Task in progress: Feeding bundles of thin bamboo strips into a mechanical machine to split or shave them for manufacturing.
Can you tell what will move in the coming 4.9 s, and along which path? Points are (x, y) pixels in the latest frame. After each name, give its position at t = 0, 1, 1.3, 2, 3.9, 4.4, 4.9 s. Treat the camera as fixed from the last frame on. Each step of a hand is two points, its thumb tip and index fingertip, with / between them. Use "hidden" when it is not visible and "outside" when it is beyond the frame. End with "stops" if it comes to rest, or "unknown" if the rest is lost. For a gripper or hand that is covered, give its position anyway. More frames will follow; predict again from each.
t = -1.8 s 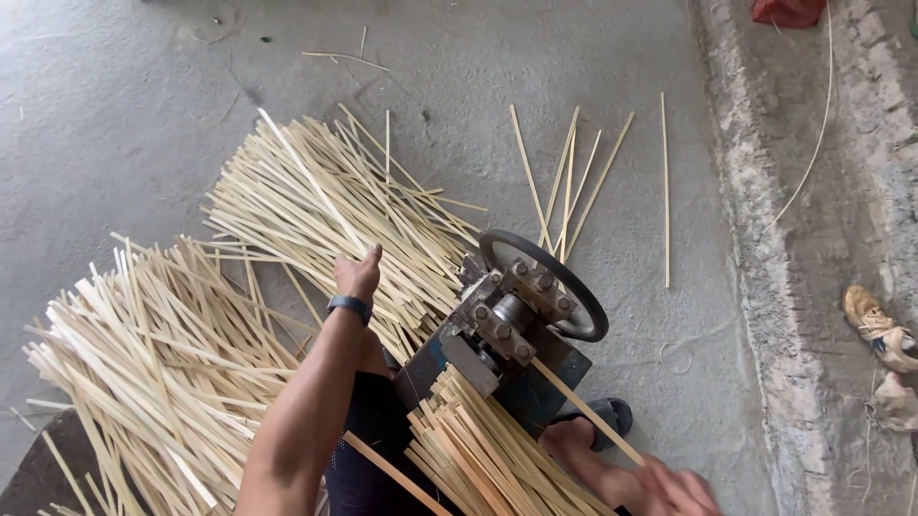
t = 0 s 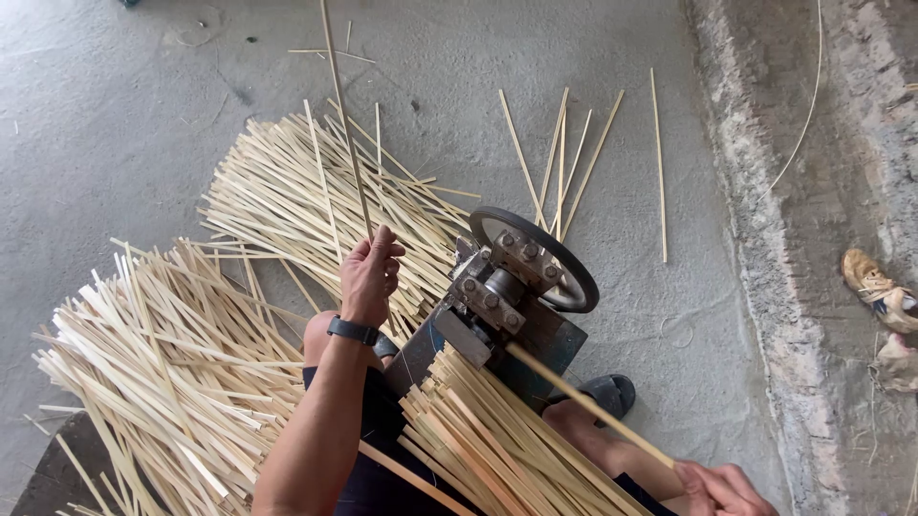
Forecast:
bunch of thin split bamboo strips: (346, 122) (364, 127) (364, 131) (359, 137) (364, 144) (316, 155) (344, 155)
bamboo strip: (610, 419) (411, 229) (289, 157) hidden hidden hidden hidden
bamboo strip: hidden hidden (593, 429) (547, 345) hidden hidden hidden
left hand: (378, 231)/(392, 240) (404, 215)/(422, 218) (399, 214)/(417, 217) (406, 216)/(416, 224) (403, 214)/(419, 218) (368, 212)/(391, 217) (390, 214)/(400, 223)
right hand: (688, 472)/(687, 466) (601, 473)/(607, 464) (675, 489)/(681, 481) (585, 476)/(592, 467) unknown

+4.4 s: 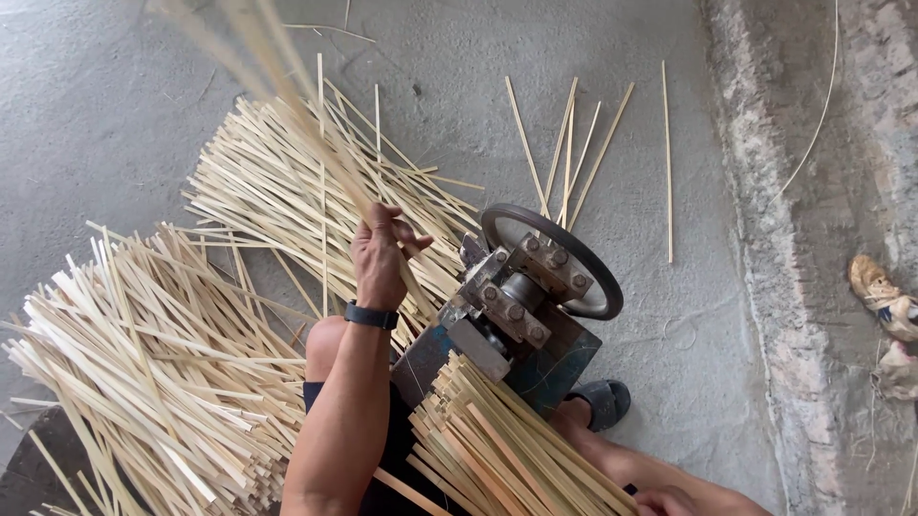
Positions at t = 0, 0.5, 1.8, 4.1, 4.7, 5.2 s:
bunch of thin split bamboo strips: (323, 143) (355, 145) (372, 140) (364, 140) (394, 151) (397, 148)
bamboo strip: hidden hidden hidden (602, 392) (458, 255) (328, 141)
left hand: (380, 209)/(404, 215) (405, 213)/(414, 223) (404, 210)/(421, 216) (399, 201)/(407, 212) (426, 208)/(431, 214) (427, 208)/(430, 216)

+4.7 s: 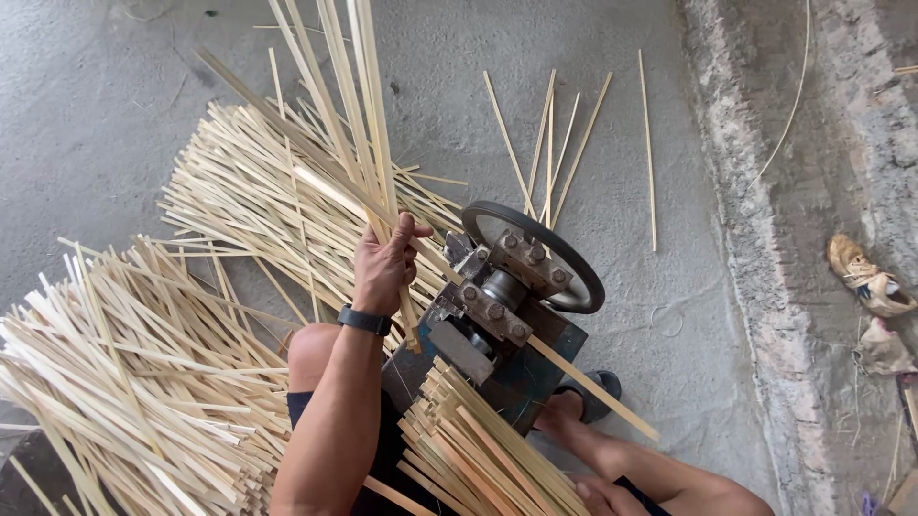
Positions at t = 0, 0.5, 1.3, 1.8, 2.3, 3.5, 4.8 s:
bunch of thin split bamboo strips: (366, 158) (369, 155) (331, 154) (366, 152) (372, 155) (371, 150) (348, 151)
bamboo strip: (438, 261) (296, 150) hidden hidden hidden hidden hidden
bamboo strip: hidden hidden (600, 398) (574, 370) (335, 165) hidden hidden
left hand: (402, 215)/(407, 220) (402, 214)/(407, 222) (373, 210)/(382, 215) (416, 223)/(415, 216) (409, 216)/(421, 226) (411, 217)/(416, 218) (384, 212)/(393, 220)

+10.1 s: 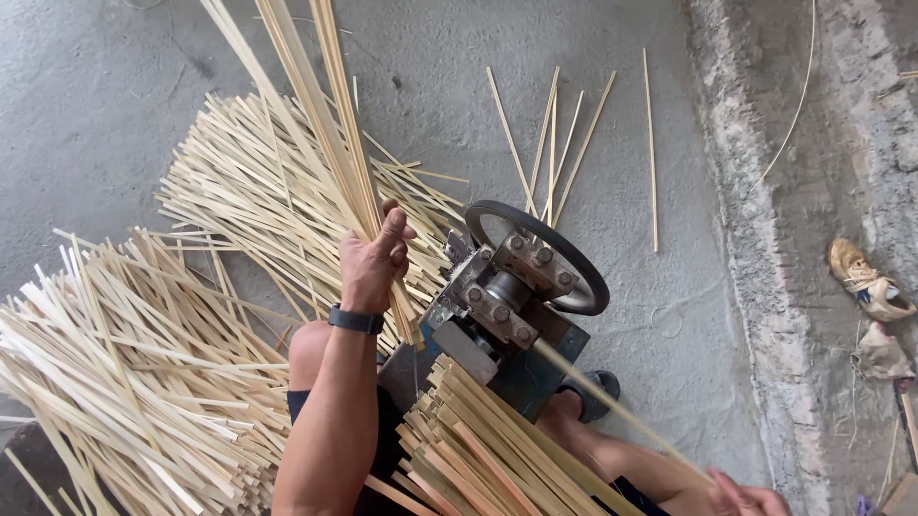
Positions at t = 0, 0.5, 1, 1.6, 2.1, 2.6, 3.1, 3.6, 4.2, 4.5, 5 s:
bunch of thin split bamboo strips: (344, 151) (364, 154) (365, 155) (316, 156) (366, 159) (317, 159) (369, 158) (329, 153) (337, 159) (368, 159) (328, 158)
bamboo strip: hidden (589, 390) (318, 143) hidden hidden hidden hidden hidden hidden hidden hidden
bamboo strip: hidden hidden (582, 444) (572, 375) (360, 180) hidden hidden hidden hidden hidden hidden
bamboo strip: hidden hidden hidden hidden hidden (610, 411) (461, 281) hidden hidden hidden hidden
bamboo strip: hidden hidden hidden hidden hidden hidden hidden (614, 422) (575, 375) (380, 204) hidden
left hand: (390, 212)/(394, 202) (421, 224)/(409, 210) (406, 213)/(414, 209) (366, 207)/(378, 221) (409, 216)/(410, 208) (370, 209)/(378, 223) (410, 217)/(412, 210) (371, 207)/(380, 214) (392, 214)/(399, 218) (405, 214)/(411, 215) (364, 206)/(380, 205)

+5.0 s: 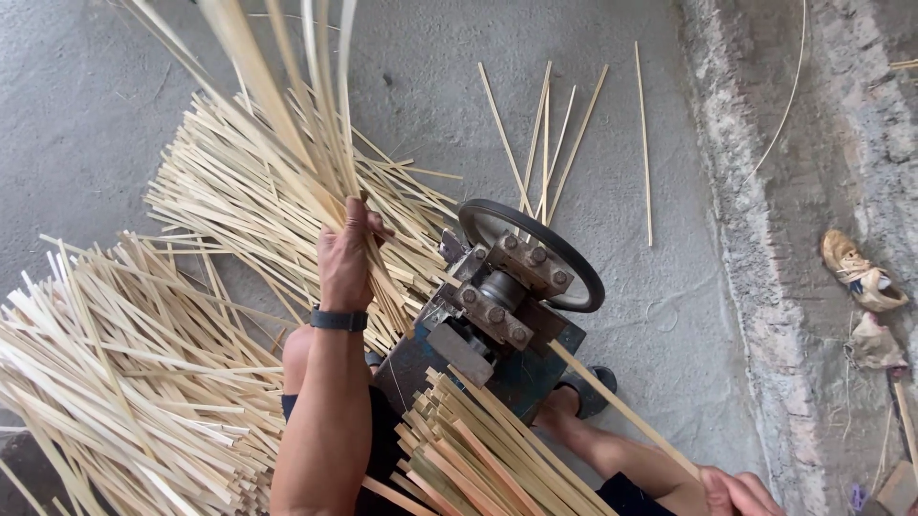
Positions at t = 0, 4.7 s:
left hand: (356, 205)/(373, 204) (468, 477)/(491, 422)
right hand: (703, 469)/(705, 466) outside/(575, 436)

